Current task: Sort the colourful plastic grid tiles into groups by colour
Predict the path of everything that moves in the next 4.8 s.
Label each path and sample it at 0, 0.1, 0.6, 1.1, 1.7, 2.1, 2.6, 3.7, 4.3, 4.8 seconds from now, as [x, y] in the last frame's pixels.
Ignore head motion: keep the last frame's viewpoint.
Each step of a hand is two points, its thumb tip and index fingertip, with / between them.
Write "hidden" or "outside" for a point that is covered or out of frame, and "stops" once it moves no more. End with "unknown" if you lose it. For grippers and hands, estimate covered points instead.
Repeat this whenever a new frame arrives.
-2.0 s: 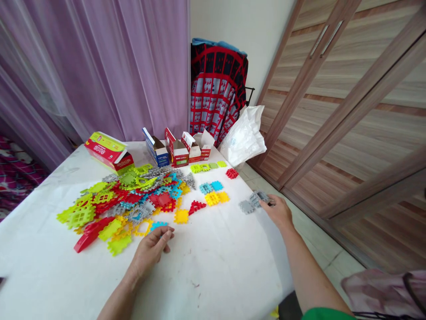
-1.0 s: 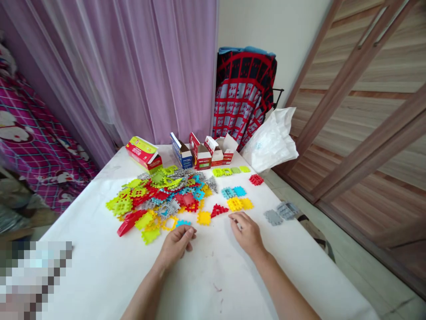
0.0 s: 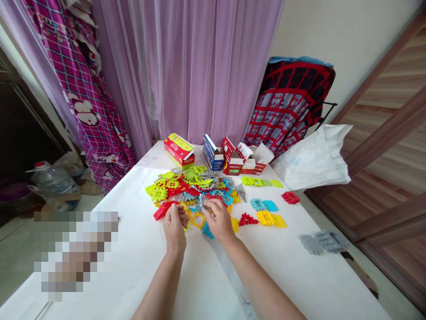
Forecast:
grey tile with round hole: [204, 204] [206, 208] [217, 219] [225, 230] [231, 236] [239, 238] [339, 236] [334, 236] stops
left hand: [177, 203]/[183, 208] [190, 205]/[190, 206] [212, 214]/[212, 219] [222, 222]/[216, 232] [228, 229]/[223, 238] [229, 232]/[228, 236] [231, 231]/[226, 234] [232, 231]/[226, 232] [229, 230]/[226, 233] [209, 215]/[209, 211]
right hand: [203, 209]/[201, 207] [212, 208]/[209, 208] [225, 218]/[222, 219] [232, 238]/[227, 215] [238, 248]/[231, 224] [248, 249]/[243, 230] [344, 248]/[333, 229] [354, 245]/[331, 223] [269, 229]/[258, 224] [244, 220]/[237, 218]

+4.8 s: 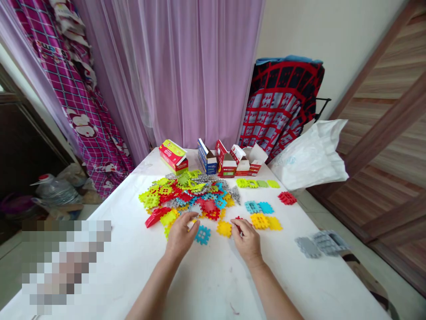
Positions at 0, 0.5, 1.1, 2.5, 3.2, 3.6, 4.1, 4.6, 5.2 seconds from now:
solid grey tile: [196, 210] [206, 220] [220, 234] [260, 237] [310, 243] [309, 242] [307, 245] stops
left hand: [199, 222]/[199, 217] [199, 211]/[198, 213] [222, 230]/[219, 226] [232, 242]/[229, 235] [235, 247]/[232, 240] [235, 247]/[232, 241] [234, 243]/[230, 238] [222, 229]/[221, 230] [225, 227]/[230, 223]
right hand: [236, 225]/[229, 223] [234, 226]/[227, 223] [232, 245]/[230, 220] [261, 245]/[265, 234] [305, 243]/[319, 245] [307, 245]/[316, 244] [289, 246]/[282, 246] [235, 220]/[231, 222] [219, 228]/[215, 222]

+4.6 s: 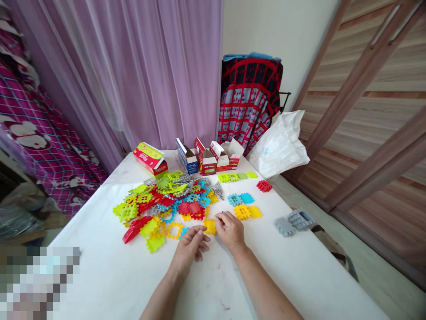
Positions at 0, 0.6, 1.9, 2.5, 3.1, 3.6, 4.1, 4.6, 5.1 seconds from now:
solid red tile: [194, 208] [194, 208] [193, 210] [202, 225] [252, 187] [249, 184] stops
left hand: [206, 229]/[206, 229] [208, 226]/[214, 221] [196, 214]/[196, 213] [199, 219]/[199, 226] [192, 220]/[196, 221] [195, 221]/[199, 223] stops
right hand: [219, 216]/[215, 219] [204, 228]/[200, 222] [240, 205]/[233, 204] [205, 234]/[205, 217] [252, 191]/[257, 189] [249, 188]/[254, 189] [260, 186]/[269, 179] [258, 186]/[264, 181] [251, 185]/[247, 183]

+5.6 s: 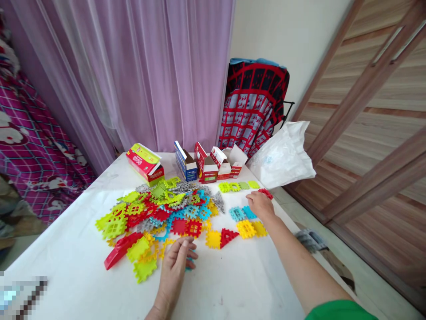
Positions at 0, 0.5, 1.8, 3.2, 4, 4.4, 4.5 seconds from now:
red tile with round hole: hidden [200, 203] [212, 225] [266, 193] stops
right hand: [250, 199]/[245, 198] [203, 203]/[201, 202] [214, 233]/[217, 221] [265, 194]/[271, 197] [260, 197]/[266, 190] stops

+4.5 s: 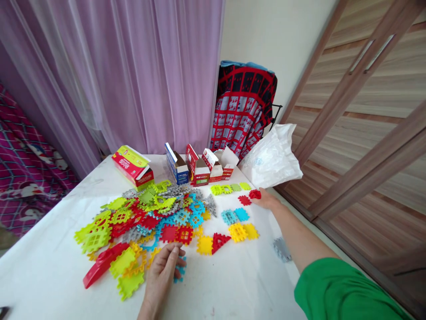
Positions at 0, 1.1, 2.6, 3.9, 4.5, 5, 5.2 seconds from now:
grey window tile: hidden [178, 208] [190, 246] [304, 237] [300, 236] stops
left hand: [179, 248]/[181, 247] [162, 242]/[165, 243] [187, 251]/[183, 250] [192, 256]/[189, 250] stops
right hand: [251, 199]/[257, 190] [174, 216]/[170, 213] [197, 261]/[201, 241] [308, 240]/[313, 234] [302, 240]/[302, 231] stops

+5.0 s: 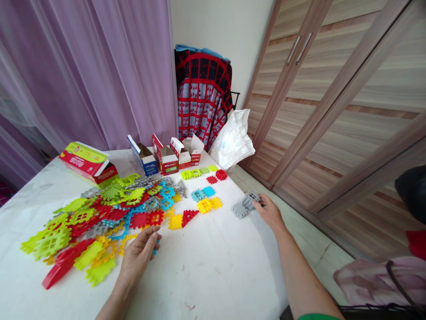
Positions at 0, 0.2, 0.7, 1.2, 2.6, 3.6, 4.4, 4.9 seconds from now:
pile of mixed colourful tiles: [107, 215] [107, 215] [107, 215] [107, 215] [122, 222] [129, 236] [123, 233] [126, 231]
left hand: [160, 232]/[160, 229] [160, 233]/[160, 230] [149, 231]/[151, 231] [126, 231]/[130, 231] [90, 199]/[87, 196] unknown
right hand: [253, 201]/[255, 195] [254, 201]/[256, 194] [215, 208]/[211, 204] [177, 221]/[170, 221] [116, 186]/[122, 179] [152, 184]/[158, 184] [154, 197]/[159, 190] [162, 193]/[164, 190]

